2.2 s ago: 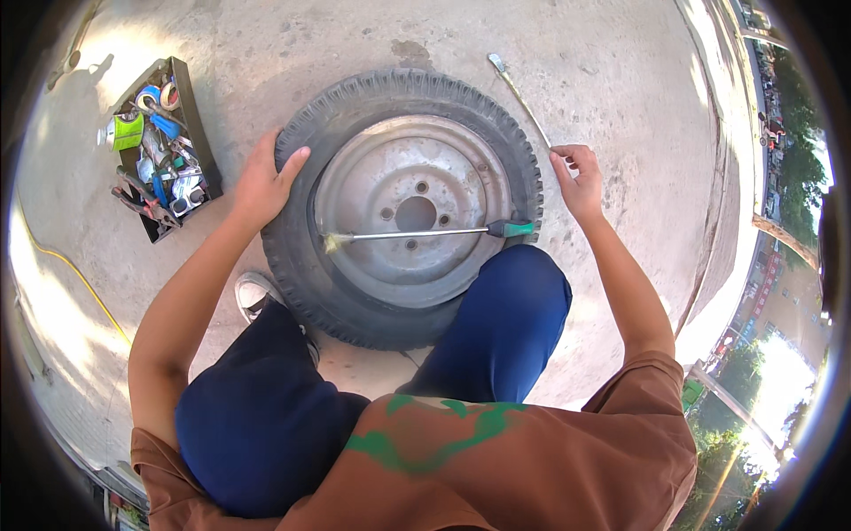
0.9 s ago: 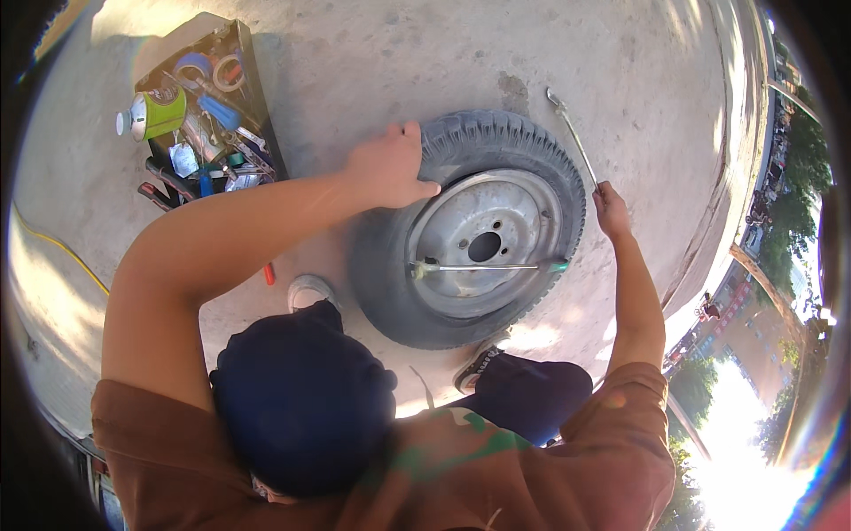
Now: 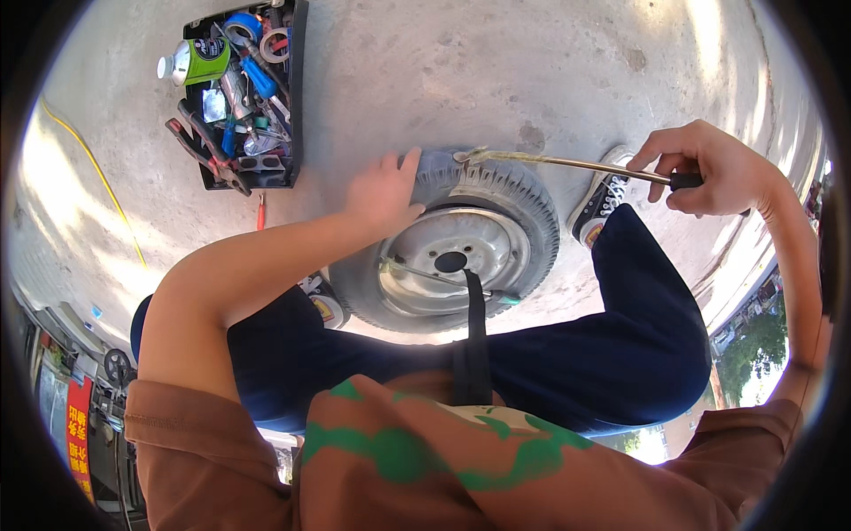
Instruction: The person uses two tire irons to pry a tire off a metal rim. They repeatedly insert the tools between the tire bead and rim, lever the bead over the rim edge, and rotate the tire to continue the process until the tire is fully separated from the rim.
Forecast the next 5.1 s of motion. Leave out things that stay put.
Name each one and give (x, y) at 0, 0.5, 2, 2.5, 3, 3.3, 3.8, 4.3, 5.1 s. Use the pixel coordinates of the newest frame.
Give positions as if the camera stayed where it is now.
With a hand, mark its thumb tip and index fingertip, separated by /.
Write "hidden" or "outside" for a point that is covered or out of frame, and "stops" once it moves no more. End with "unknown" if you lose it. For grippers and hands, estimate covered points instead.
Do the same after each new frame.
tire iron with green and black handle: (585, 165) (559, 120) (487, 88) (507, 118) (499, 141) (487, 119) (497, 121) (465, 127) (472, 132)
left hand: (416, 210)/(410, 152) (422, 207)/(423, 157) (414, 213)/(419, 164) (420, 207)/(422, 163) (425, 200)/(425, 158) (427, 198)/(425, 155) (429, 214)/(415, 162) (430, 209)/(419, 164) (434, 208)/(425, 162)
right hand: (680, 201)/(638, 173) (623, 97)/(582, 103) (512, 61)/(497, 90) (543, 99)/(524, 130) (521, 125)/(500, 142) (510, 96)/(494, 117) (524, 92)/(508, 117) (474, 106)/(468, 133) (486, 115)/(481, 140)

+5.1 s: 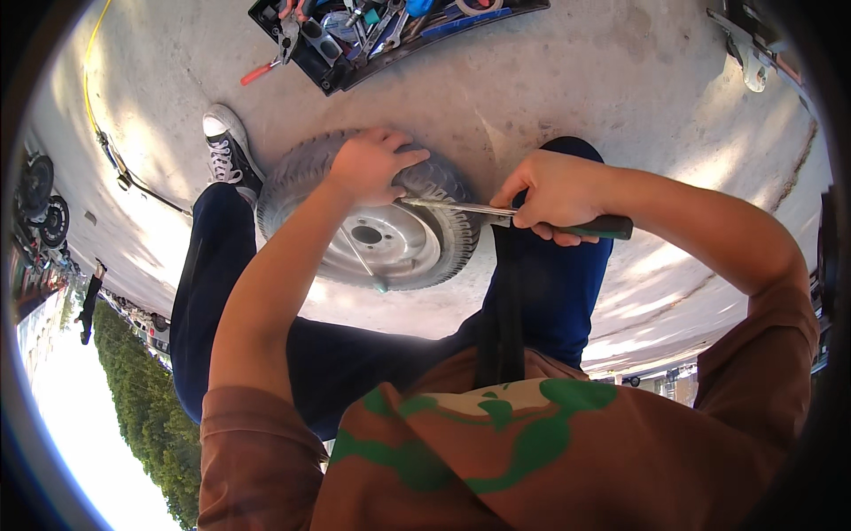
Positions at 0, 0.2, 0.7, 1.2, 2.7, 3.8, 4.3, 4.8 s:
tire iron with green and black handle: (503, 212) (492, 246) (497, 229) (500, 218) (503, 238) (457, 276) (483, 282) (432, 272)
left hand: (395, 191)/(423, 155) (396, 192)/(424, 155) (398, 191)/(425, 153) (385, 192)/(418, 149) (394, 186)/(423, 152) (411, 189)/(423, 151) (377, 182)/(363, 167) (446, 262)/(449, 280)
right hand: (526, 224)/(498, 216) (520, 264)/(493, 252) (522, 244)/(499, 234) (575, 267)/(548, 229) (565, 274)/(548, 246) (483, 347)/(487, 331) (492, 289)/(501, 294) (432, 324)/(429, 312)

